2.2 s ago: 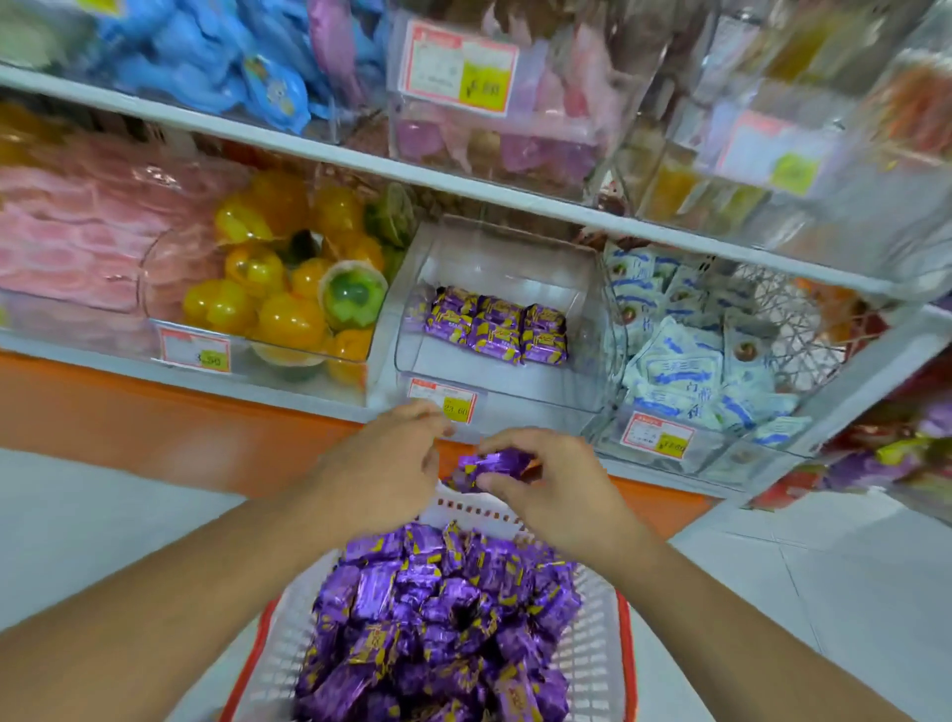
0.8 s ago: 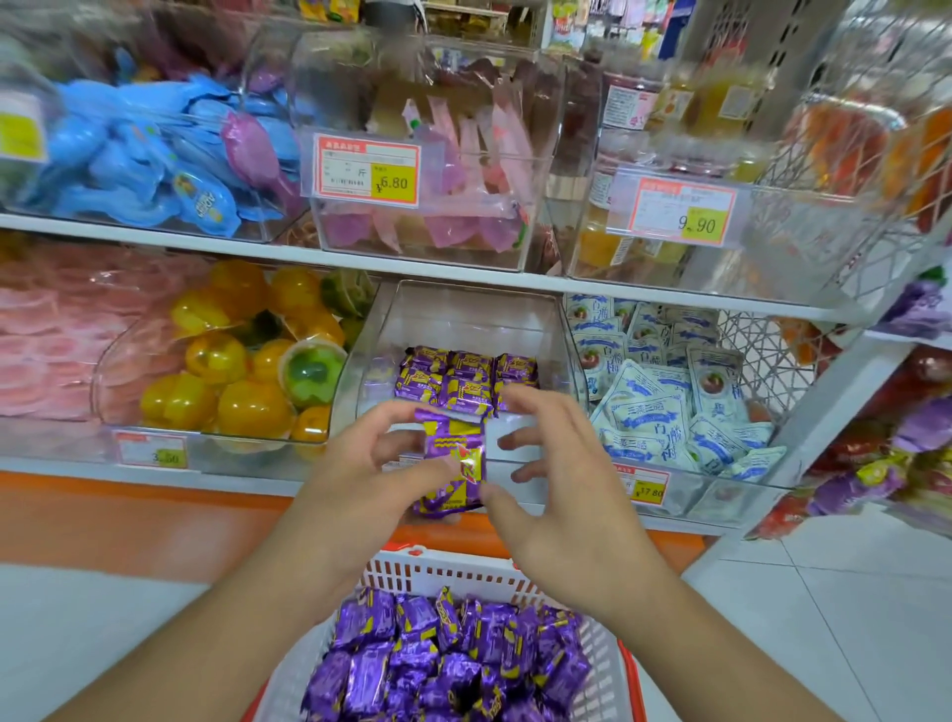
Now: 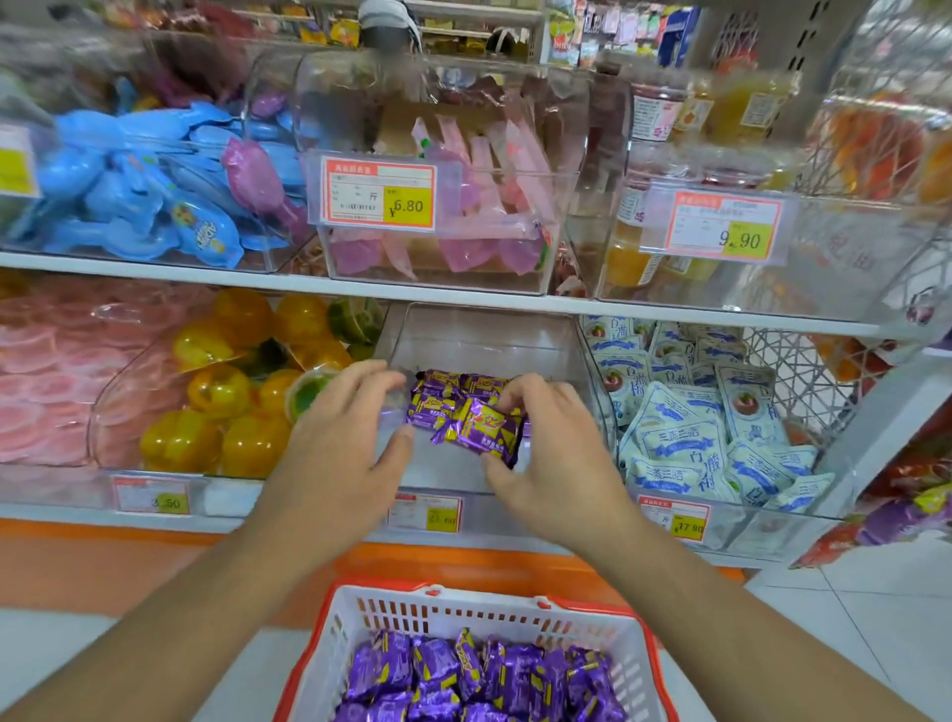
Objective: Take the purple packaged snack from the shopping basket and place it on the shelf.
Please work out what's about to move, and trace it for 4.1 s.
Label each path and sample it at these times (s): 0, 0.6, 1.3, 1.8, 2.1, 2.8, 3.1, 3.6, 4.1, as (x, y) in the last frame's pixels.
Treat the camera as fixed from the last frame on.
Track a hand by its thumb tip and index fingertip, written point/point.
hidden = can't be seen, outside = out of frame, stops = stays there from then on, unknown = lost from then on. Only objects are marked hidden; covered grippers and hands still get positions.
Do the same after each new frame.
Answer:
purple wrapped snack: (483, 427) (423, 437) (423, 442) stops
purple wrapped snack: hidden hidden hidden outside outside outside (470, 660) (508, 543) (506, 471)
left hand: (411, 420)/(406, 375) (409, 436)/(391, 371) (400, 451)/(383, 380) (356, 714)/(335, 629) outside/(314, 681) outside (458, 617)/(450, 599) (493, 568)/(488, 488) (500, 500)/(501, 439)
right hand: (489, 459)/(504, 416) (429, 454)/(428, 423) (441, 440)/(439, 404) (447, 704)/(452, 700) outside outside (478, 714)/(445, 585) (531, 550)/(526, 509) (562, 460)/(558, 421)

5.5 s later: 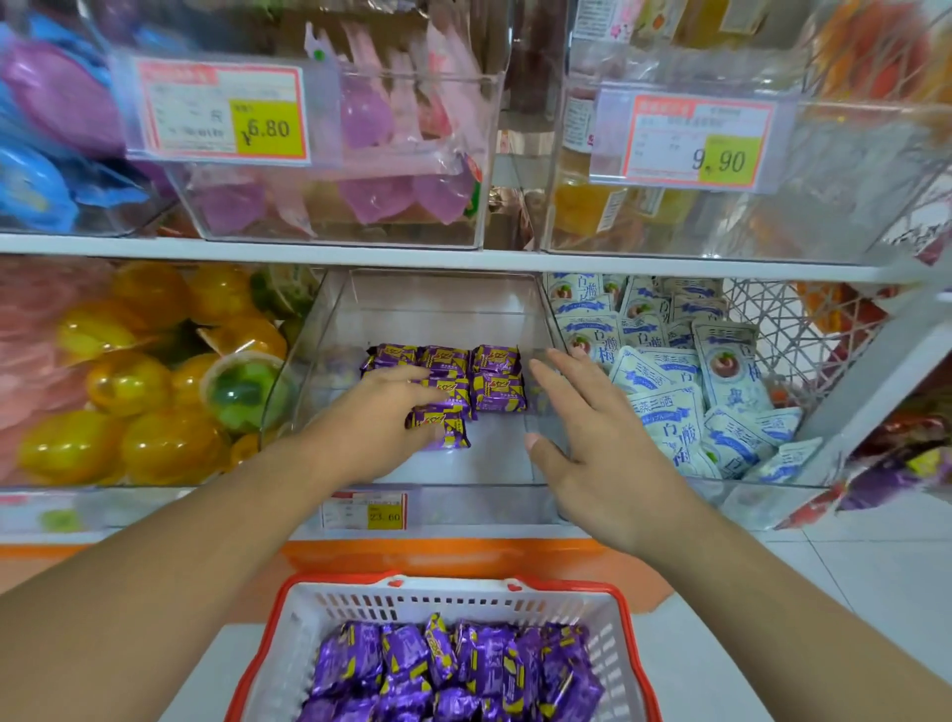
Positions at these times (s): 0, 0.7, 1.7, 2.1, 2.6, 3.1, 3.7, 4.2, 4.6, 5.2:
purple wrapped snack: hidden (467, 708) (429, 627) (429, 562) (443, 527) (477, 500) (500, 426) (499, 420) (498, 427) (498, 427)
left hand: (443, 426)/(449, 391) outside/(277, 652) (368, 592)/(389, 569) (400, 541)/(424, 525) (439, 549)/(421, 469) (472, 551)/(466, 474) (506, 437)/(500, 402) (499, 430)/(496, 365) (430, 546)/(443, 505) outside/(290, 644)
right hand: (535, 437)/(535, 362) outside/(450, 715) (438, 637)/(455, 619) (494, 587)/(446, 562) (467, 572)/(469, 502) (500, 534)/(494, 463) (554, 439)/(567, 347) (550, 443)/(569, 346) (523, 521)/(515, 435) outside

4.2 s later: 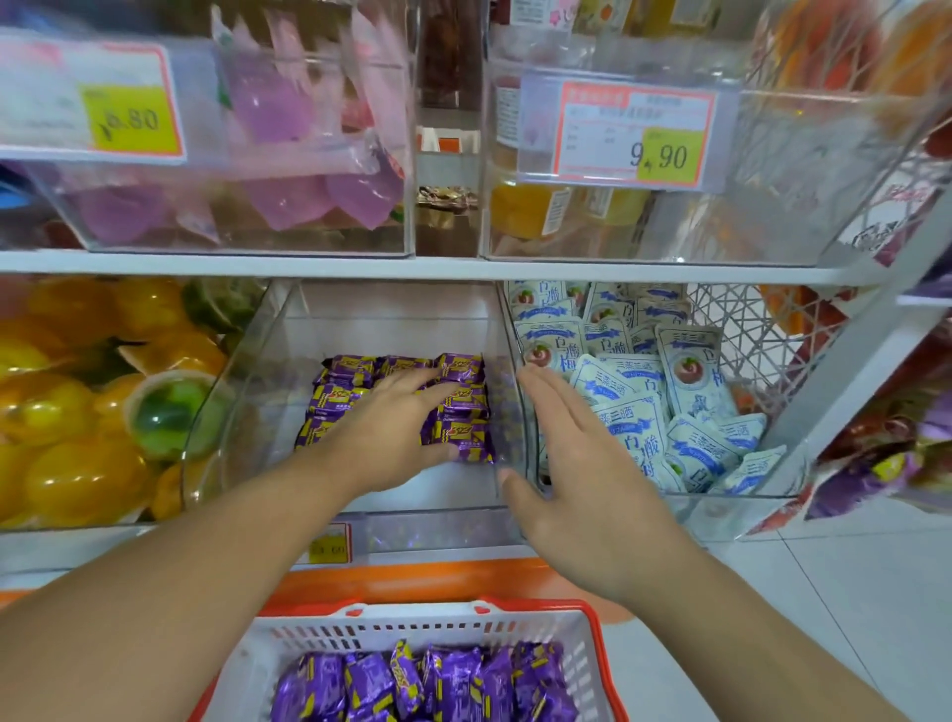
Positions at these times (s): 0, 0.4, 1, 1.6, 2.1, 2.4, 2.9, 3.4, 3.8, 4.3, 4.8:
purple wrapped snack: hidden hidden hidden outside (323, 715) (302, 683) (327, 597) (337, 455) (311, 480) (319, 487) (322, 480)
left hand: (459, 449)/(456, 378) (366, 593)/(384, 543) outside/(234, 693) outside/(251, 696) (326, 690)/(298, 708) (317, 634)/(338, 595) (318, 572)/(326, 576) (263, 449)/(236, 369) (260, 449)/(235, 369) (252, 455)/(233, 370) (261, 458)/(236, 370)
right hand: (505, 466)/(523, 361) (467, 561)/(461, 462) outside outside outside/(342, 587) (372, 699)/(300, 540) (359, 646)/(380, 600) (354, 479)/(371, 444) (317, 498)/(335, 462) (336, 508)/(320, 471) (325, 481)/(310, 450)

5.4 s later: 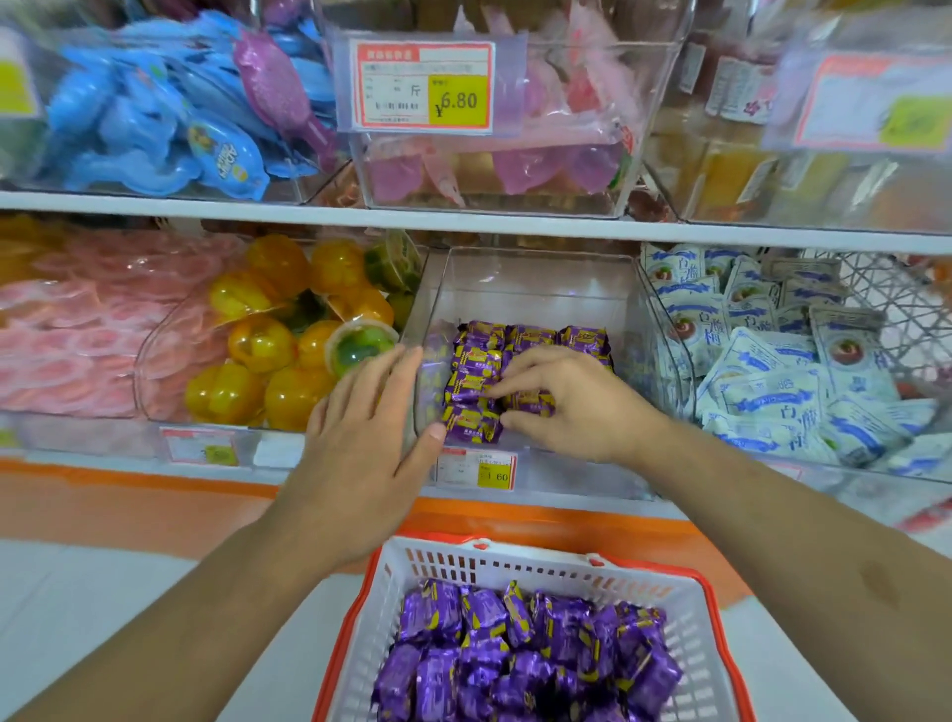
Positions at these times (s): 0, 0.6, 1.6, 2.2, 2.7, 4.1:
purple wrapped snack: (436, 682) (436, 682) (489, 617) (572, 439) (559, 469) (540, 427)
left hand: (440, 418)/(420, 344) (411, 658)/(368, 592) (455, 567)/(432, 557) (553, 488)/(551, 454) (554, 478)/(547, 427) (527, 415)/(532, 422)
right hand: (504, 418)/(490, 395) (467, 715)/(457, 660) (482, 664)/(472, 563) (556, 505)/(581, 397) (580, 453)/(569, 422) (561, 427)/(560, 444)

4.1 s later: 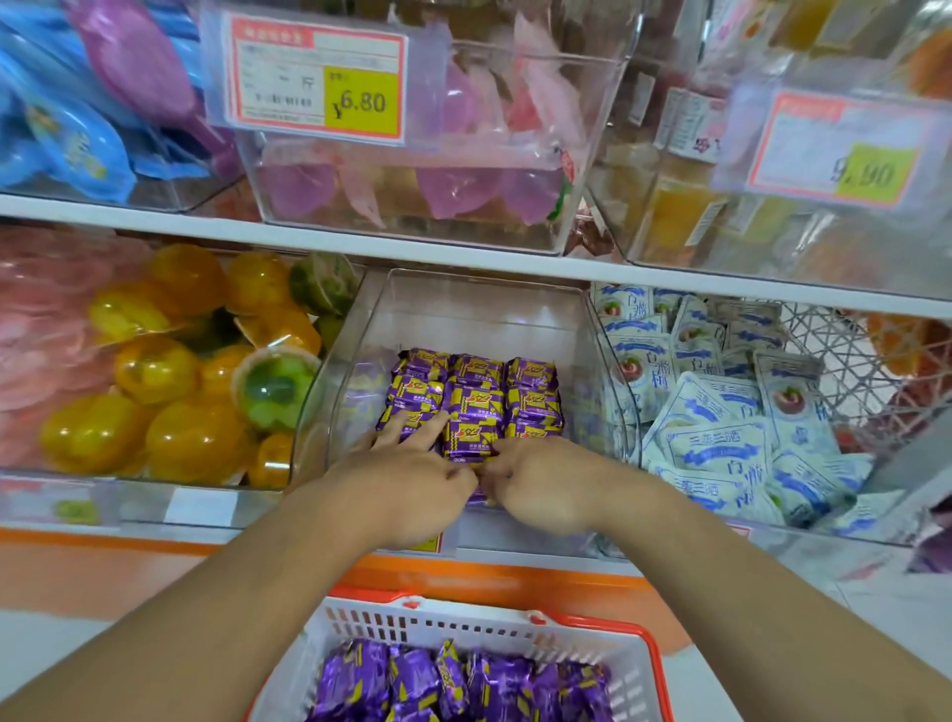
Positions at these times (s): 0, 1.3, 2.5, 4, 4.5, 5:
purple wrapped snack: hidden hidden (507, 691) (542, 482) stops
left hand: (462, 468)/(470, 471) (435, 576)/(444, 517) (364, 712)/(335, 687) (568, 480)/(558, 459) (550, 470)/(546, 418) (543, 460)/(544, 419)
right hand: (501, 479)/(500, 497) (536, 581)/(513, 551) outside/(489, 652) (616, 455)/(611, 363) (610, 459)/(610, 365) (617, 482)/(618, 392)

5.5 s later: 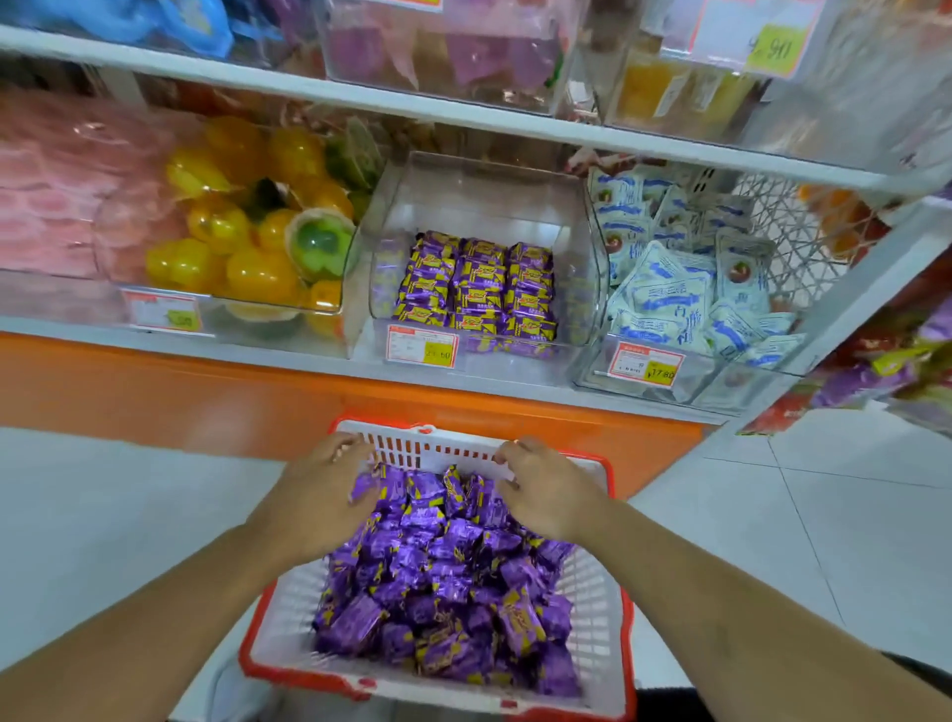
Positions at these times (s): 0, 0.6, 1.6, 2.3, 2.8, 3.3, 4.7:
purple wrapped snack: hidden (484, 491) (472, 356) (413, 322) (418, 321) (415, 325) hidden
left hand: (378, 487)/(369, 450) (378, 513)/(327, 449) (465, 347)/(462, 318) (409, 248)/(399, 202) (407, 250)/(399, 200) (409, 252)/(399, 199) (389, 393)/(385, 371)
right hand: (502, 480)/(501, 461) (474, 502)/(490, 481) (467, 368)/(472, 334) (422, 327)/(426, 319) (428, 329)/(417, 308) (411, 337)/(405, 296) (475, 425)/(474, 423)

